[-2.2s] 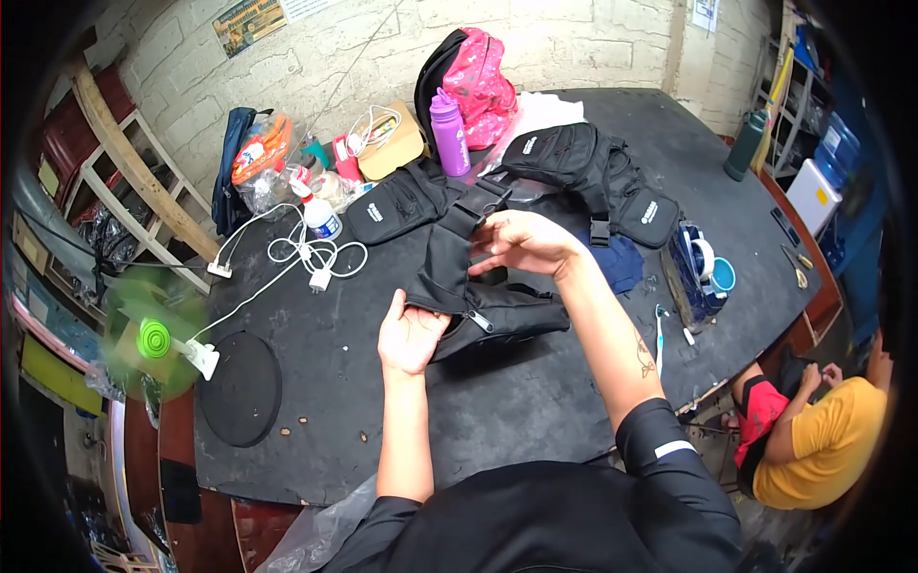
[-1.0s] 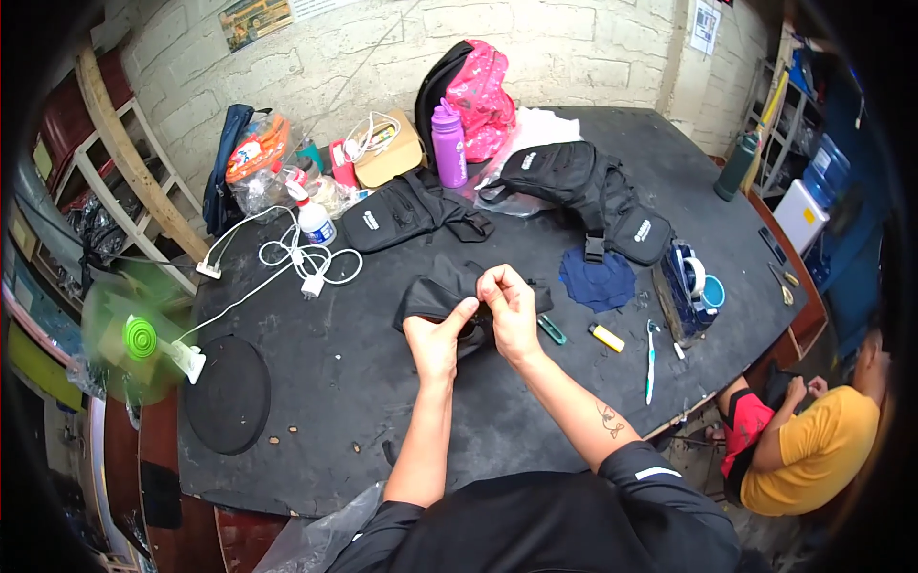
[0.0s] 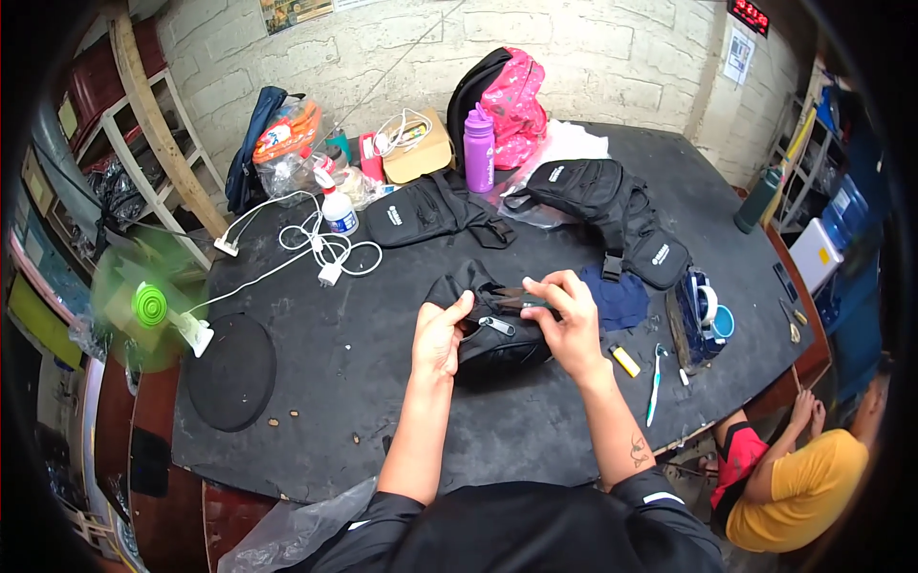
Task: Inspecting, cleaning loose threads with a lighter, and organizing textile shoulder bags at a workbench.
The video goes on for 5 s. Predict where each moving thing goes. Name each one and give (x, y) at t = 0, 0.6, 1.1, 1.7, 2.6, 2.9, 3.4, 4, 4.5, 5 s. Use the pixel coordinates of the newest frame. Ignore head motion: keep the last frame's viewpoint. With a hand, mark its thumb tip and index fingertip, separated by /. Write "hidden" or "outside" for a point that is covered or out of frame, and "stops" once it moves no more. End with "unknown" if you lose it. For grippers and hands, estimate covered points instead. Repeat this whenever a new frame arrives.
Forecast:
black Yamaha shoulder bag: (495, 332) (484, 327) (486, 317) (506, 294) (491, 299) (507, 308) (534, 351) (547, 373) (519, 360) (518, 368)
green thread snips: (522, 302) (510, 303) (537, 302) (590, 225) (583, 233) (572, 215) (597, 205) (560, 224) (585, 344) (597, 348)
left hand: (470, 294)/(475, 296) (468, 298)/(464, 308) (489, 315)/(482, 289) (469, 303)/(486, 290) (528, 327)/(525, 313) (543, 377)/(531, 341) (543, 274)/(523, 197) (534, 286)/(520, 296) (504, 281)/(493, 285) (514, 307)/(486, 264)
right hand: (531, 311)/(531, 282) (518, 313)/(516, 290) (523, 300)/(526, 285) (558, 231)/(566, 231) (540, 244)/(543, 246) (536, 225)/(539, 231) (556, 225)/(564, 232) (528, 224)/(527, 235) (581, 337)/(596, 327) (552, 290)/(558, 295)

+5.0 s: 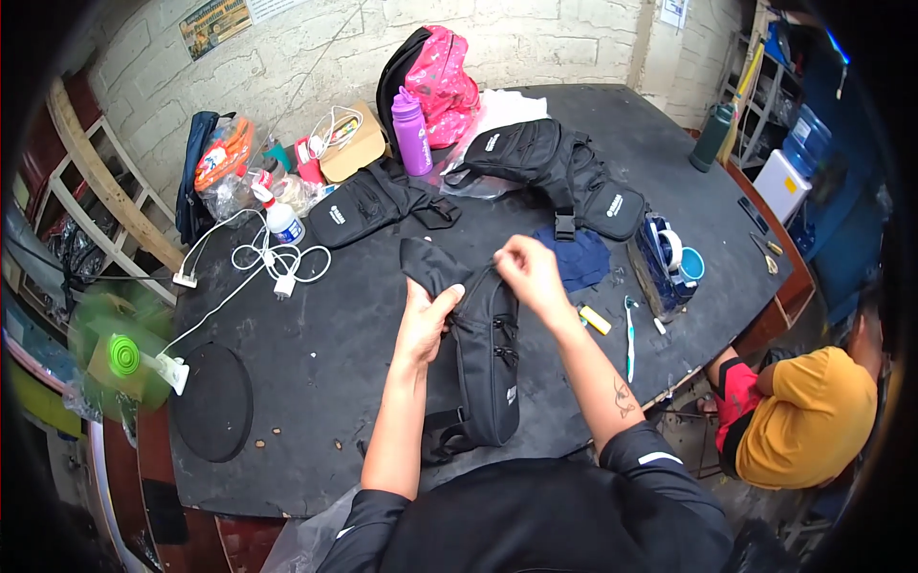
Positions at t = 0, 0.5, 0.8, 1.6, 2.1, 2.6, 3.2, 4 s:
black Yamaha shoulder bag: (478, 347) (452, 325) (456, 336) (459, 327) (480, 319) (464, 309) (447, 286) (433, 290)
green thread snips: (553, 313) (564, 318) (572, 321) stops
left hand: (460, 286)/(427, 246) (407, 265)/(385, 249) (486, 263)/(492, 247) (462, 250)/(467, 236) (435, 240)/(441, 228) (402, 223)/(403, 223) (342, 244)/(355, 233) (309, 267)/(316, 271)
right hand: (499, 261)/(507, 265) (515, 282)/(513, 285) (521, 257)/(520, 263) (460, 260)/(462, 244) (456, 266)/(450, 225) (461, 288)/(459, 242) (543, 229)/(501, 225) (499, 226)/(494, 226)

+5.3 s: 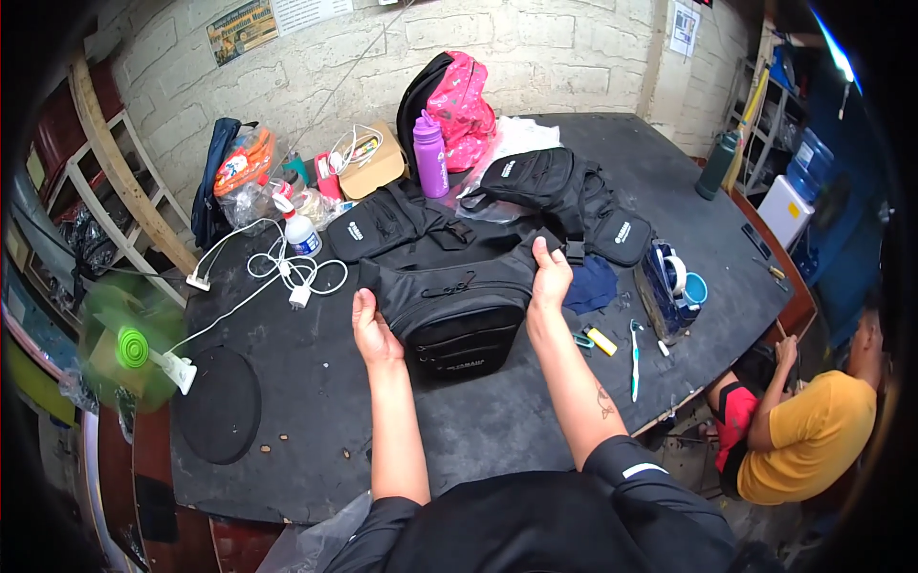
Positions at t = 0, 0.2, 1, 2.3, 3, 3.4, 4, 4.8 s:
black Yamaha shoulder bag: (459, 315) (455, 312) (469, 289) (468, 391) (479, 395) (469, 389) (477, 375) (494, 382)
left hand: (363, 287)/(365, 282) (362, 286)/(367, 285) (374, 237)/(366, 248) (359, 292)/(377, 306) (409, 283)/(420, 295) (393, 293)/(407, 311) (347, 317)/(359, 311) (528, 259)/(522, 259)
right hand: (539, 236)/(535, 239) (538, 233)/(530, 231) (555, 208)/(534, 201) (610, 270)/(577, 285) (442, 341)/(435, 287) (578, 225)/(597, 210) (566, 267)/(579, 258) (598, 330)/(606, 323)

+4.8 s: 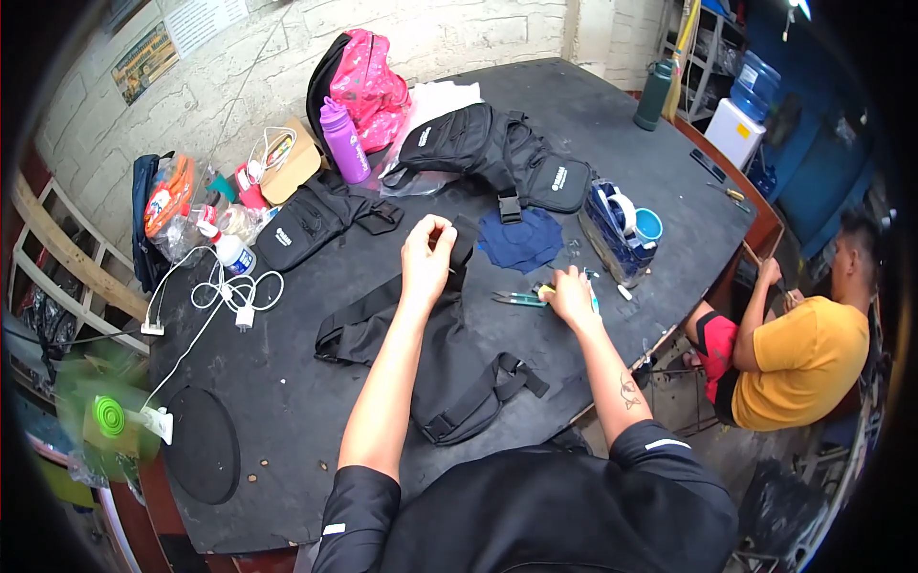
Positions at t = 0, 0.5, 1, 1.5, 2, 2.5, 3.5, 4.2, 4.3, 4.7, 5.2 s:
black Yamaha shoulder bag: (445, 365) (443, 360) (441, 364) (443, 363) (441, 365) (446, 364) (444, 365) (437, 360) (422, 343) (415, 324) (393, 298)
yellow lighter: (546, 292) (502, 278) (425, 255) (465, 229) (434, 255) (434, 259) (432, 262) (450, 254) (488, 265) (510, 286) (536, 312)
left hand: (453, 229)/(448, 230) (404, 201)/(414, 217) (389, 211)/(400, 221) (446, 235)/(421, 221) (404, 222)/(412, 220) (404, 231)/(408, 231) (403, 234)/(408, 235) (395, 217)/(407, 218) (381, 188)/(396, 191) (414, 187)/(403, 171) (412, 358)/(418, 355)
right hand: (551, 285)/(558, 276) (451, 228)/(457, 227) (417, 255)/(429, 243) (445, 222)/(447, 234) (418, 250)/(435, 246) (420, 255)/(437, 249) (420, 258)/(435, 251) (435, 257)/(449, 253) (472, 264)/(486, 261) (505, 332)/(484, 304) (428, 371)/(413, 353)

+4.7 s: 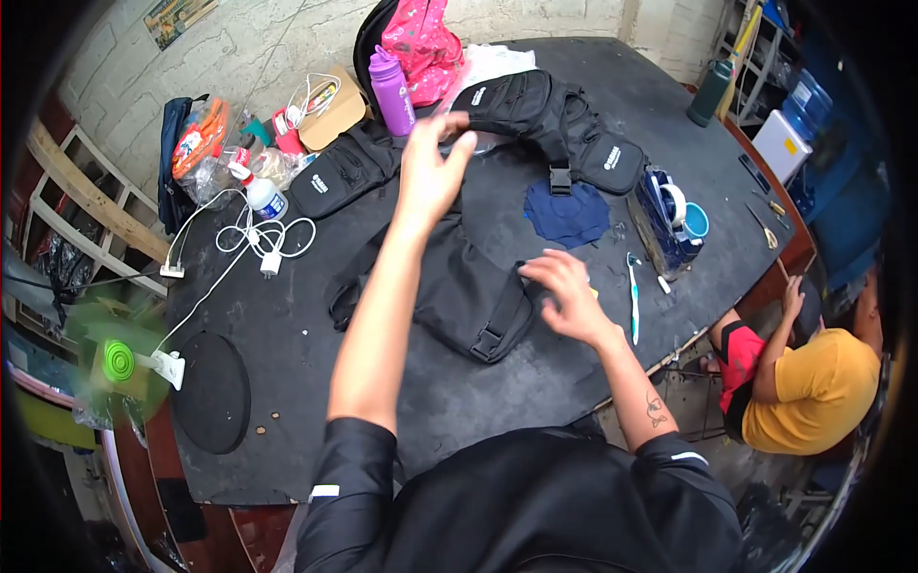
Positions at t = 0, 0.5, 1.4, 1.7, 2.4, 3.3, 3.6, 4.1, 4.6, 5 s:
black Yamaha shoulder bag: (456, 286) (432, 257) (424, 245) (427, 244) (425, 245) (435, 244) (432, 244) (435, 247) (422, 250) (430, 253)
yellow lighter: (555, 258) (576, 289) (576, 289) (576, 289) (576, 289) (576, 289) (576, 289) (576, 289) (576, 289) (564, 285)
left hand: (471, 143)/(460, 125) (445, 322)/(451, 319) (452, 315)/(455, 315) (451, 312)/(445, 297) (469, 315)/(469, 314) (484, 313)/(483, 313) (482, 312)/(480, 311) (472, 305)/(478, 313) (389, 333)/(394, 324) (453, 317)/(437, 310)
right hand: (544, 306)/(527, 275) (460, 337)/(447, 317) (644, 108)/(655, 114) (593, 137)/(599, 125) (480, 313)/(469, 296) (498, 272)/(493, 283) (486, 281)/(485, 287) (473, 332)/(453, 280) (568, 242)/(574, 232) (559, 272)/(567, 265)

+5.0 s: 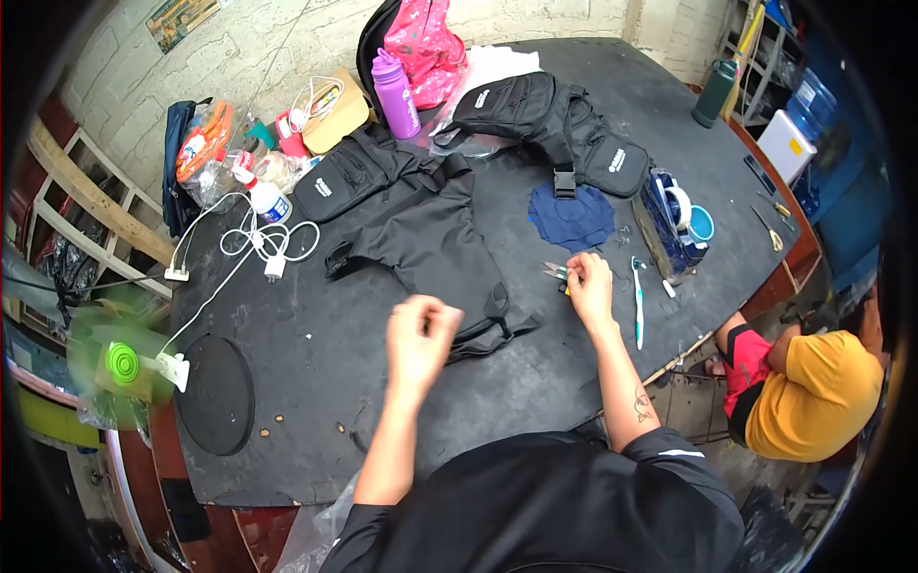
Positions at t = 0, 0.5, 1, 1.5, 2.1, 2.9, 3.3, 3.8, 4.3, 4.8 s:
black Yamaha shoulder bag: (433, 258) (426, 246) (422, 244) (409, 246) (410, 245) (409, 241) (410, 240) (429, 260) (387, 219) (354, 213)
yellow lighter: (568, 289) (547, 276) (511, 255) (479, 284) (479, 287) (481, 287) (478, 285) (488, 274) (497, 264) (599, 266)
left hand: (456, 322)/(441, 315) (461, 291)/(482, 277) (468, 260)/(472, 268) (433, 247)/(457, 243) (450, 252)/(464, 259) (448, 248)/(451, 262) (449, 249)/(451, 265) (394, 269)/(394, 277) (364, 253)/(324, 235) (403, 178)/(393, 168)
right hand: (564, 276)/(572, 269) (549, 272)/(557, 261) (489, 255)/(495, 250) (466, 276)/(481, 266) (467, 281)/(479, 266) (468, 282)/(482, 266) (466, 285)/(481, 265) (513, 263)/(521, 280) (484, 274)/(483, 259) (570, 279)/(586, 255)

